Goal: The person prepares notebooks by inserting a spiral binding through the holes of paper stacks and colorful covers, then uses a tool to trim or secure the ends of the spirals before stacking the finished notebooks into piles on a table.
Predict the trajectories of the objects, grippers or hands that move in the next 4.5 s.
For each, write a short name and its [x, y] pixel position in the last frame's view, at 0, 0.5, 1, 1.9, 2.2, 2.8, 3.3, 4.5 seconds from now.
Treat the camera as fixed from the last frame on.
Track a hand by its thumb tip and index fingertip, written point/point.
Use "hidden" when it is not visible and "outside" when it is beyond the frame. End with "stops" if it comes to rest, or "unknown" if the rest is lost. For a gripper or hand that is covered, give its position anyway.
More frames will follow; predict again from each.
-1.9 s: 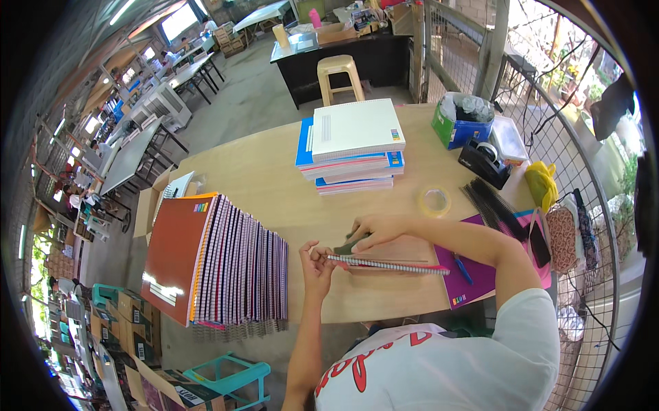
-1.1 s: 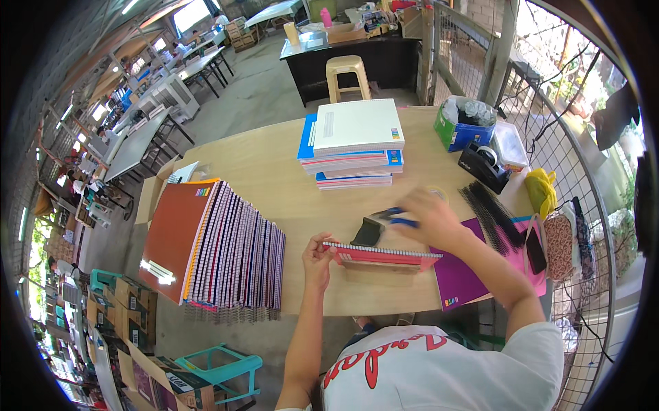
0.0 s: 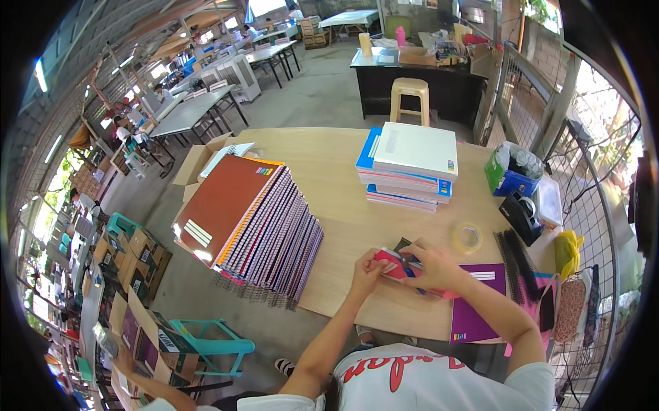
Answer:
pink spiral notebook: [410, 274] [272, 168] [226, 207] [223, 202] stops
blue-handled pliers: [405, 264] [368, 150] [279, 178] [478, 296] [478, 297] [484, 304] stops
white-covered notebook: [417, 150] [417, 150] [417, 150] [417, 150] [432, 138] [482, 126] [496, 127] [410, 192]
left hand: [388, 263]/[381, 247] [216, 200]/[196, 196] [189, 208]/[188, 205] [377, 152]/[365, 148] [371, 153]/[361, 158] [434, 178]/[442, 166] [432, 174]/[439, 168] [357, 233]/[347, 216]
right hand: [404, 275]/[410, 255] [364, 130]/[372, 92] [275, 174]/[281, 163] [468, 302]/[484, 283] [467, 309]/[483, 289] [474, 301]/[488, 282] [472, 295]/[487, 273] [430, 232]/[438, 215]

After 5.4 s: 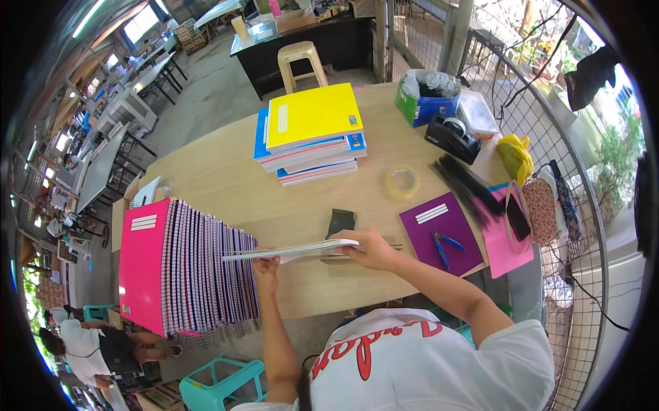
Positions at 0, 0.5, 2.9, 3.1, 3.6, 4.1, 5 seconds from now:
white-covered notebook: [291, 251] [365, 250] [346, 260] [348, 261] [346, 249] [347, 246] [343, 261]
black spiral coil: hidden hidden [436, 217] [423, 253] [416, 249] [422, 245] [423, 267]
left hand: [279, 257]/[269, 251] [329, 271]/[323, 248] [392, 260]/[394, 257] [395, 266]/[397, 263] [400, 253]/[399, 249] [400, 249]/[398, 243] [411, 272]/[410, 265]
right hand: [342, 250]/[334, 243] [396, 257]/[395, 236] [418, 251]/[412, 247] [419, 262]/[412, 258] [418, 252]/[415, 246] [418, 249]/[418, 241] [351, 237]/[340, 215]

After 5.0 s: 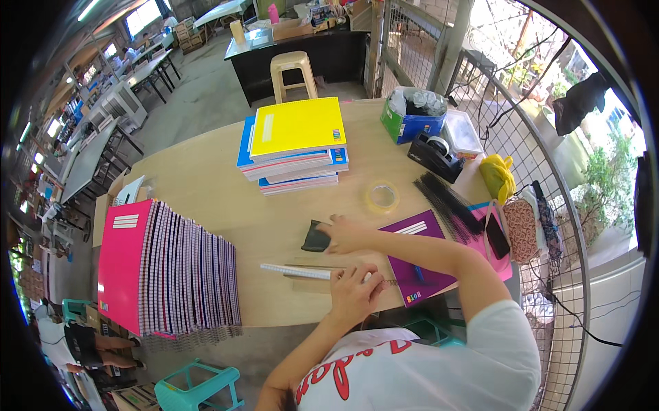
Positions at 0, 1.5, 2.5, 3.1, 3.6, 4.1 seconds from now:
dark green rubber pad: [317, 236] [375, 257] [337, 256] [327, 252] [306, 249] [294, 250]
white-covered notebook: [317, 273] [323, 266] [321, 268] [332, 269] [328, 273] [325, 272]
black spiral coil: [396, 283] [385, 273] [356, 271] [348, 269] [339, 275] [334, 273]
left hand: [385, 287]/[383, 280] [368, 275]/[351, 249] [338, 273]/[317, 251] [306, 267]/[281, 259] [307, 269]/[276, 252] [284, 267]/[258, 249]
right hand: [327, 250]/[317, 227] [381, 260]/[365, 263] [343, 262]/[329, 253] [328, 266]/[316, 256] [314, 265]/[302, 255] [301, 264]/[291, 255]

